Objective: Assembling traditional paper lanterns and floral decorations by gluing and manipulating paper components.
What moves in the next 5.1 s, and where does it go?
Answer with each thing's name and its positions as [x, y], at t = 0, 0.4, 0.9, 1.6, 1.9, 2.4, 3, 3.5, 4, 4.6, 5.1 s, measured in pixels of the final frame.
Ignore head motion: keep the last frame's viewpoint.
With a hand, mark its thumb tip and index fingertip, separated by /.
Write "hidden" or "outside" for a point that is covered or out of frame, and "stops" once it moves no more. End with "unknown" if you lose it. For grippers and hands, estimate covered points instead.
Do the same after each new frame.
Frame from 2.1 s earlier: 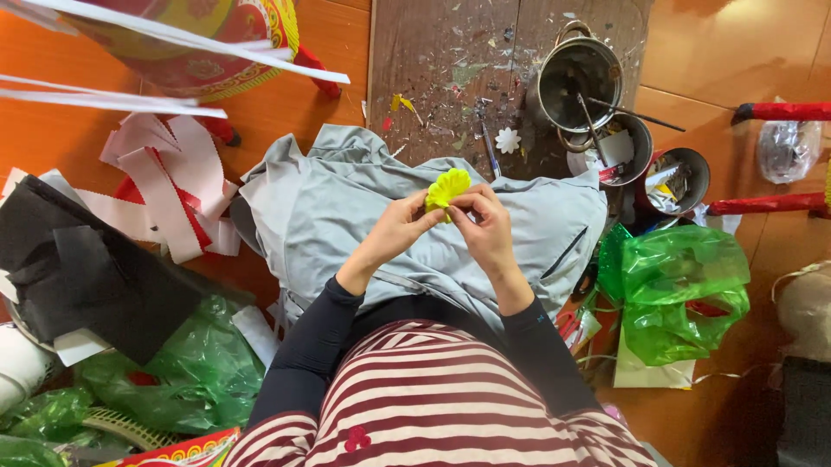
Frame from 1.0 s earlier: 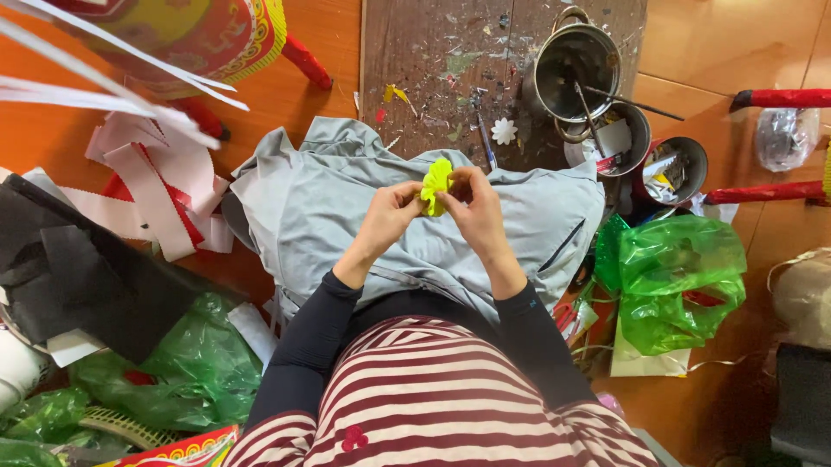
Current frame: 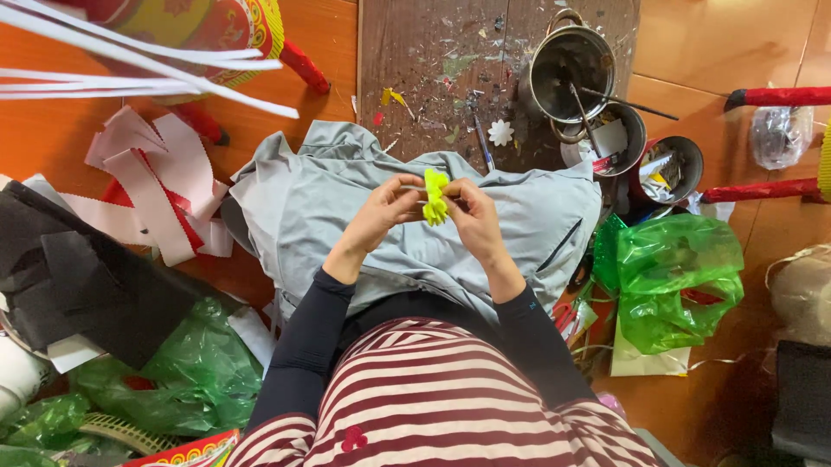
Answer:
neon yellow paper flower: [435, 196] [422, 193] [428, 192] [436, 197] [427, 190] [414, 191] [405, 198] [395, 187] [381, 168] [375, 166] [371, 164]
stack of neon yellow paper flowers: hidden [442, 200] [444, 192] [455, 192] [437, 202] [548, 197] [603, 141] [607, 160] stops
glue brush: [584, 118] [584, 118] [584, 118] [584, 118] [584, 118] [584, 118] [584, 118] [539, 109] [509, 112] [423, 210] [422, 209]
left hand: [416, 197]/[424, 185] [434, 204]/[433, 193] [435, 198]/[429, 188] [444, 212]/[448, 191] [438, 203]/[435, 187] [415, 191]/[416, 180] [404, 194]/[400, 184] [390, 179]/[398, 173] [364, 165]/[375, 155] [357, 166]/[372, 156] [349, 165]/[364, 151]
right hand: [440, 203]/[444, 201] [445, 201]/[445, 200] [454, 191]/[457, 193] [465, 196]/[451, 182] [462, 206]/[458, 182] [578, 202]/[587, 186] [626, 123]/[642, 114] [527, 139]/[534, 133] [510, 149]/[498, 141] [455, 238]/[444, 219] [467, 241]/[456, 221]

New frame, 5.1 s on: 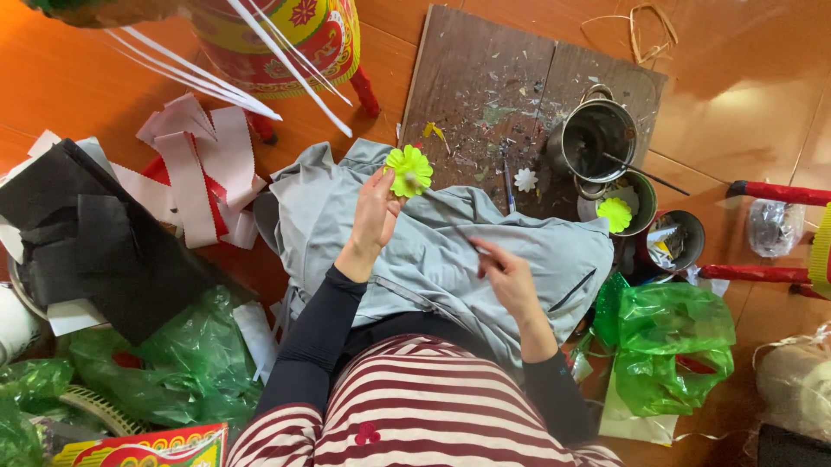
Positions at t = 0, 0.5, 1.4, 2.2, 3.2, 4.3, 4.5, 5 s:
neon yellow paper flower: [408, 171] [403, 172] [389, 181] [444, 187] [490, 224] [456, 191] [459, 178] [465, 189]
glue brush: [448, 221] [518, 197] [641, 155] stops
small white paper flower: hidden hidden hidden [517, 170] [508, 190] [491, 185] [457, 198] [467, 183]
left hand: [389, 168]/[403, 158] [384, 174]/[398, 161] [375, 175]/[388, 167] [425, 181]/[440, 175] [478, 218]/[495, 216] [436, 185]/[453, 179] [440, 180]/[456, 175] [455, 196]/[465, 188]
right hand: [484, 258]/[477, 238] [608, 169]/[611, 162] [515, 168]/[514, 168] [520, 173]/[517, 158] [530, 187]/[496, 151] [499, 187]/[498, 182] [473, 203]/[479, 195] [464, 188]/[484, 160]

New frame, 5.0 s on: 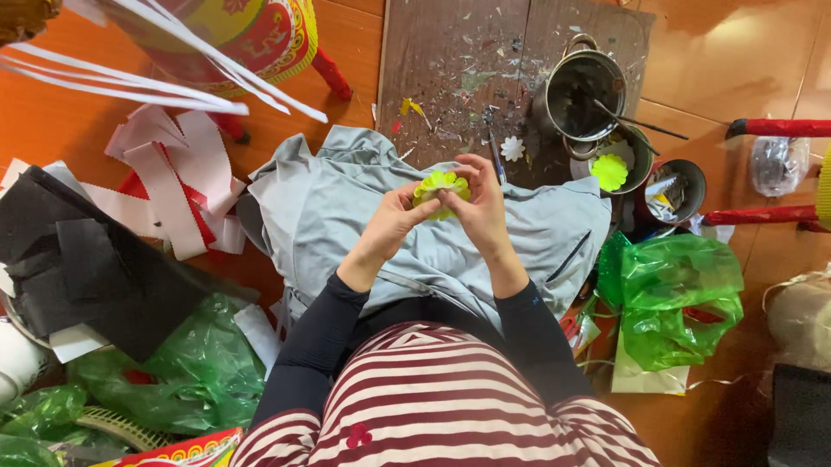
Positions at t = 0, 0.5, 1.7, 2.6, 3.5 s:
neon yellow paper flower: [441, 192] [434, 200] [411, 194] [370, 188] [364, 174]
glue brush: [626, 127] [626, 127] [607, 127] [473, 134] [396, 210]
left hand: [432, 200]/[443, 189] [438, 204]/[436, 181] [396, 192]/[404, 186] [351, 184]/[366, 174] [340, 176]/[356, 166]
right hand: [440, 192]/[457, 160] [443, 196]/[442, 189] [613, 148]/[613, 130] [495, 161]/[485, 156] [451, 239]/[438, 226]

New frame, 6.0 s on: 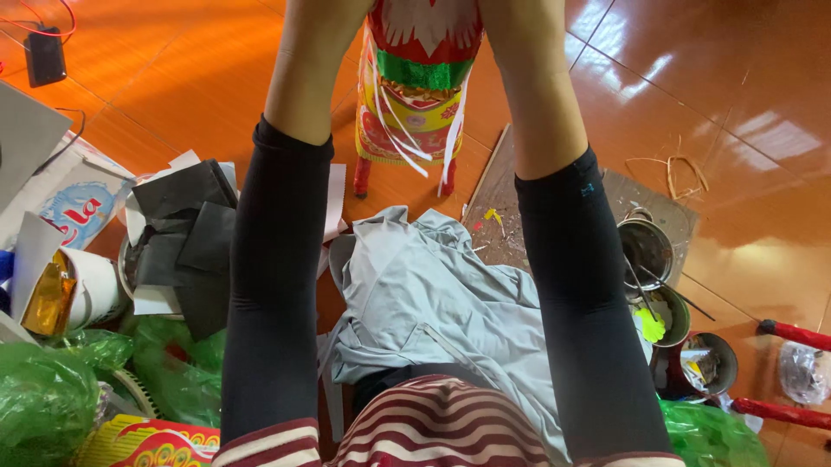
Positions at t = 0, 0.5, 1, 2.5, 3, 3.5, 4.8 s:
red and yellow paper horse: [413, 91] [413, 91] [413, 91] [703, 117] outside outside [786, 309]
left hand: [238, 82]/[239, 80] [268, 37]/[268, 31] [284, 56]/[285, 48] [489, 252]/[486, 235] [484, 289]/[485, 250] [481, 285]/[484, 249] [462, 313]/[464, 305]

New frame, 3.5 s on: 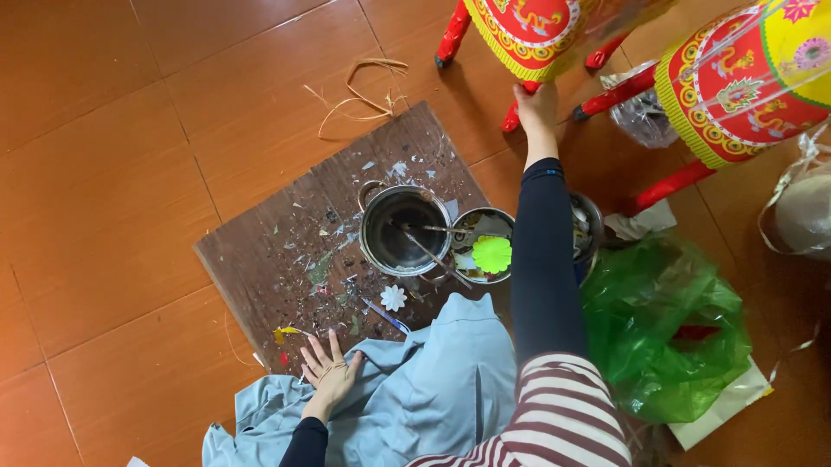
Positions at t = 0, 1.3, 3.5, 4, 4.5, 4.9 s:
red and yellow paper horse: [552, 32] [535, 98] stops
green plastic bag: [665, 324] [665, 324] hidden outside stops
shiny green foil sheet: hidden hidden [623, 371] [602, 339] [599, 324] [583, 326]
blue tin of paper cutouts: hidden hidden [710, 344] [710, 344] [710, 344] [650, 319]
left hand: [364, 355]/[332, 328] [357, 428]/[353, 418] [528, 429]/[536, 412] [524, 425]/[537, 410] [520, 421]/[530, 408] [509, 431]/[523, 417]
right hand: [512, 83]/[530, 70] [383, 307]/[373, 298] unknown

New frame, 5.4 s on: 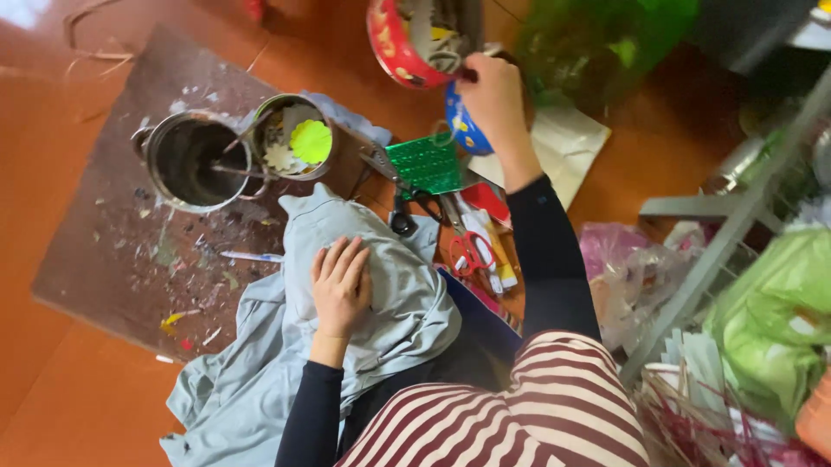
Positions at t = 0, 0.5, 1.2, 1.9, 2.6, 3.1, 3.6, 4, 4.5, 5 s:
stack of neon yellow paper flowers: [310, 141] [310, 141] [310, 141] [310, 141] [310, 141] [310, 141] [332, 135] [686, 104] [687, 146] [689, 177]
red tin of paper cutouts: [422, 36] [698, 29] [681, 50] [682, 50] [689, 63] stops
blue tin of paper cutouts: [478, 114] [649, 118] [656, 120] [668, 129] [668, 129] [668, 129] [668, 129] [668, 129] [668, 129] hidden
silver tin of paper cutouts: [291, 137] [291, 137] [291, 137] [291, 137] [291, 137] [291, 137] [311, 123] [685, 85] [703, 129] [701, 161]
left hand: [364, 267]/[366, 249] [356, 258]/[358, 242] [351, 247]/[354, 233] [349, 255]/[353, 239] [359, 248]/[361, 232] [360, 267]/[361, 252] [343, 280]/[341, 262] stops
right hand: [459, 80]/[462, 69] [666, 78]/[669, 69] [658, 94]/[678, 87] [681, 85]/[687, 83] [569, 109]/[593, 99] [451, 83]/[455, 48] [363, 131]/[366, 123] [667, 117]/[671, 115] [671, 139]/[693, 142] [631, 106]/[649, 86]

